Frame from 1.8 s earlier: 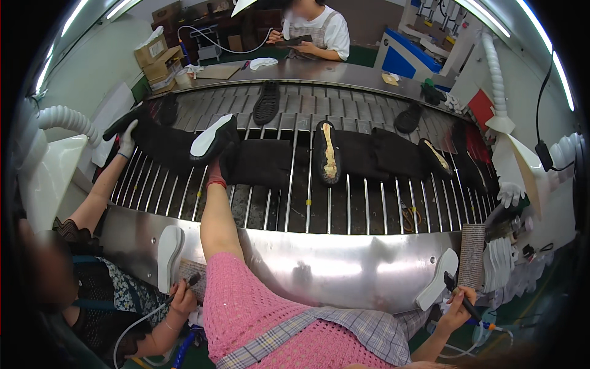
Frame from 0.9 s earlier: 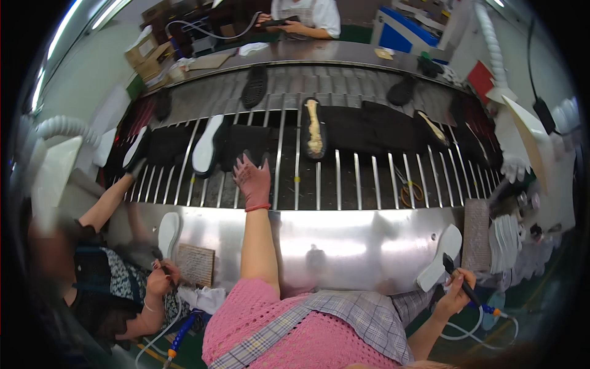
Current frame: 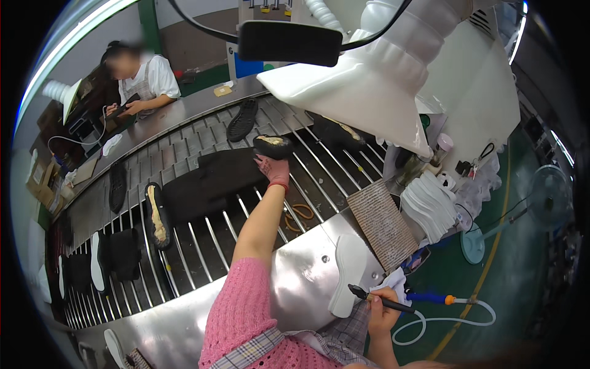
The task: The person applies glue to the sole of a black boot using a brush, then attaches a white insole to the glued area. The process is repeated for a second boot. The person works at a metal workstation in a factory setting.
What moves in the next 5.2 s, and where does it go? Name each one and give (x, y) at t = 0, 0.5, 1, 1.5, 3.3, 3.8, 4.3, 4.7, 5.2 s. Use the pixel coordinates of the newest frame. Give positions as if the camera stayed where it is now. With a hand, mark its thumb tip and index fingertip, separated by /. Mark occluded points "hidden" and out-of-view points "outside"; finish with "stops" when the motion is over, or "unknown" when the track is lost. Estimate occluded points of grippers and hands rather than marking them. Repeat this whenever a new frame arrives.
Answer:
black boot with tan underside: (251, 161) (234, 156) (255, 289) (271, 297) (289, 288) (285, 287) (282, 283) (285, 282) (287, 281)
black glue brush with hose: (380, 300) (375, 294) (361, 311) (325, 339) (359, 281) (351, 306) (346, 301) (355, 281) (357, 262)
left hand: (285, 152)/(254, 151) (238, 143)/(227, 156) (273, 306)/(267, 291) (296, 323)/(294, 308) (303, 318)/(292, 300) (295, 317)/(278, 304) (298, 315)/(277, 298) (288, 312)/(286, 302) (300, 316)/(286, 302)
right hand: (372, 297)/(371, 295) (364, 291)/(369, 285) (345, 311)/(350, 306) (307, 338)/(314, 330) (349, 279)/(346, 281) (340, 303)/(338, 301) (331, 300)/(332, 295) (343, 282)/(342, 280) (343, 264)/(344, 264)

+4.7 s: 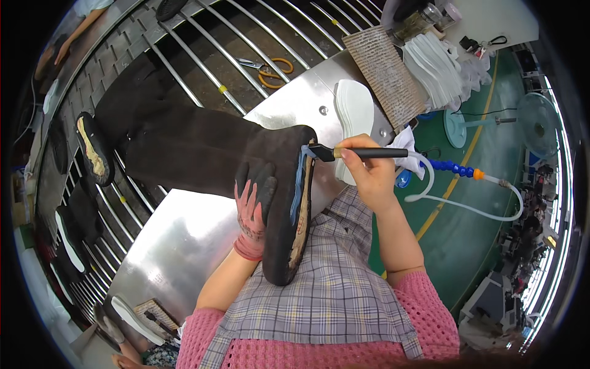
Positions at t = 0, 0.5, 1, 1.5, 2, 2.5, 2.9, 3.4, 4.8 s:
black boot with tan underside: (261, 166) (267, 164) (270, 161) (271, 159) (271, 157) (275, 154) (277, 153) (278, 155) (294, 142)
black glue brush with hose: (360, 153) (360, 125) (361, 144) (362, 145) (364, 169) (366, 148) (368, 174) (375, 201) (407, 174)
left hand: (273, 204)/(267, 192) (289, 208)/(268, 193) (284, 204)/(272, 186) (292, 206)/(275, 191) (294, 196)/(282, 175) (300, 198)/(286, 178) (299, 198)/(283, 182) (286, 196)/(283, 188) (316, 185)/(305, 154)
right hand: (343, 155)/(340, 152) (341, 129)/(341, 129) (338, 155)/(343, 148) (339, 153)/(345, 145) (342, 179)/(345, 169) (341, 157)/(349, 147) (342, 184)/(351, 169) (344, 211)/(353, 193) (383, 178)/(391, 169)

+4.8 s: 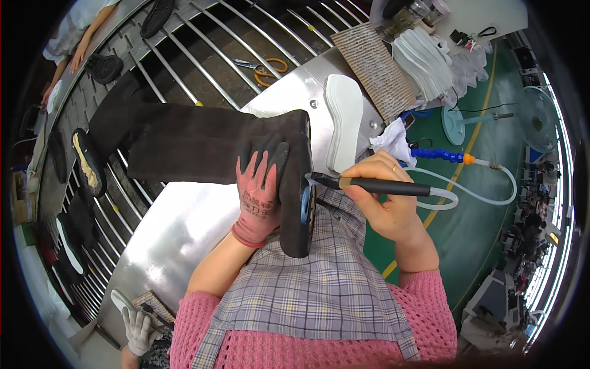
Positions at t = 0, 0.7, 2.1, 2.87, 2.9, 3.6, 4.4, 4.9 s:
black boot with tan underside: (265, 152) (267, 148) (280, 132) (292, 124) (292, 122) (291, 90) (291, 80) (291, 69)
black glue brush with hose: (369, 185) (373, 201) (397, 162) (421, 137) (419, 134) (406, 98) (390, 60) (394, 76)
left hand: (290, 193)/(274, 164) (287, 186)/(278, 156) (301, 158)/(284, 117) (310, 135)/(304, 91) (310, 133)/(304, 91) (314, 110)/(308, 79) (299, 97)/(299, 67) (289, 88)/(272, 40)
right hand: (342, 190)/(351, 181) (347, 209)/(351, 195) (366, 172)/(372, 161) (378, 149)/(386, 127) (377, 146)/(385, 125) (374, 99)/(380, 76) (363, 62)/(363, 47) (379, 75)/(376, 68)

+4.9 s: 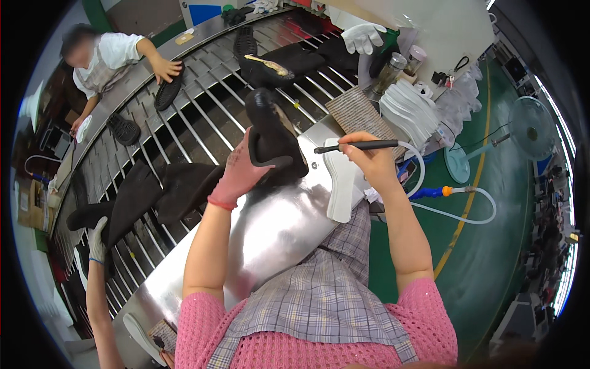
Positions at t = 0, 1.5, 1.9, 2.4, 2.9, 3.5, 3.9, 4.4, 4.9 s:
black boot with tan underside: (272, 149) (292, 232) (298, 234) (294, 228) (297, 229) (309, 227) (314, 228) (315, 223) (308, 223)
black glue brush with hose: (358, 146) (393, 184) (400, 192) (389, 238) (388, 229) (398, 216) (401, 211) (402, 231) (392, 224)
left hand: (272, 167)/(254, 125) (304, 211)/(313, 195) (303, 202)/(311, 201) (298, 200)/(312, 190) (284, 173)/(312, 175) (305, 183)/(324, 185) (311, 188)/(327, 193) (307, 188)/(326, 189) (297, 180)/(322, 178)
right hand: (344, 149)/(341, 142) (378, 192)/(373, 184) (370, 201)/(383, 185) (361, 246)/(373, 230) (362, 235)/(373, 220) (379, 229)/(383, 220) (375, 219)/(383, 210) (381, 240)/(384, 231) (371, 237)/(378, 223)

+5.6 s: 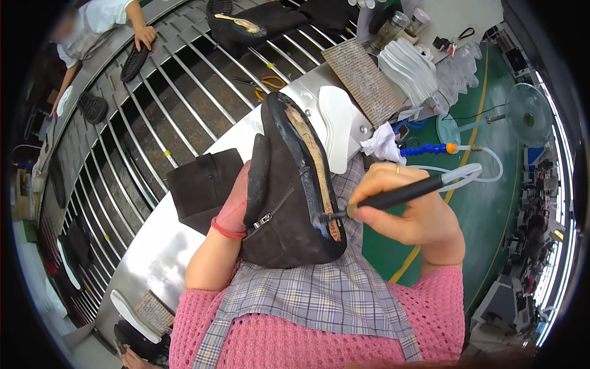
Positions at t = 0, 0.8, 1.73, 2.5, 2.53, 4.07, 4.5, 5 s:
black boot with tan underside: (281, 198) (275, 197) hidden hidden hidden (288, 129) stops
black glue brush with hose: (383, 200) (377, 197) (330, 162) (319, 140) (316, 140) (410, 53) (380, 80) (402, 80)
right hand: (358, 216)/(360, 205) (354, 222)/(363, 212) (321, 189)/(327, 183) (321, 172)/(309, 164) (319, 174)/(309, 164) (376, 46)/(378, 44) (355, 75)/(369, 62) (377, 77)/(384, 72)

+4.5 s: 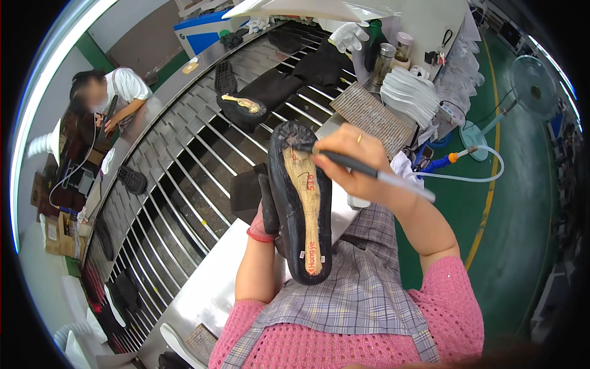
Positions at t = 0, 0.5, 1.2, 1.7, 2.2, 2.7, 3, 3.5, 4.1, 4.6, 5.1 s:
black boot with tan underside: (290, 203) (295, 201) (301, 196) hidden hidden hidden (300, 180) (291, 184) (289, 186) (291, 185) (292, 183)
black glue brush with hose: (337, 159) (359, 150) (373, 219) (387, 128) (383, 129) (401, 134) (432, 126) (389, 128) (374, 137) (377, 129) (371, 122)
white insole: (358, 199) (358, 199) (358, 199) (358, 199) (361, 158) (363, 137) (406, 150) (368, 154) (366, 151) stops
left hand: (254, 169)/(295, 153) (258, 166)/(300, 153) (269, 163)/(306, 154) unknown
right hand: (318, 160)/(323, 148) (338, 154)/(342, 148) (351, 238)/(350, 231) (374, 127)/(375, 131) (375, 126)/(376, 134) (391, 133)/(388, 133) (448, 117)/(427, 124) (387, 121)/(382, 130) (368, 136)/(372, 136) (370, 128)/(373, 131) (364, 122)/(369, 131)

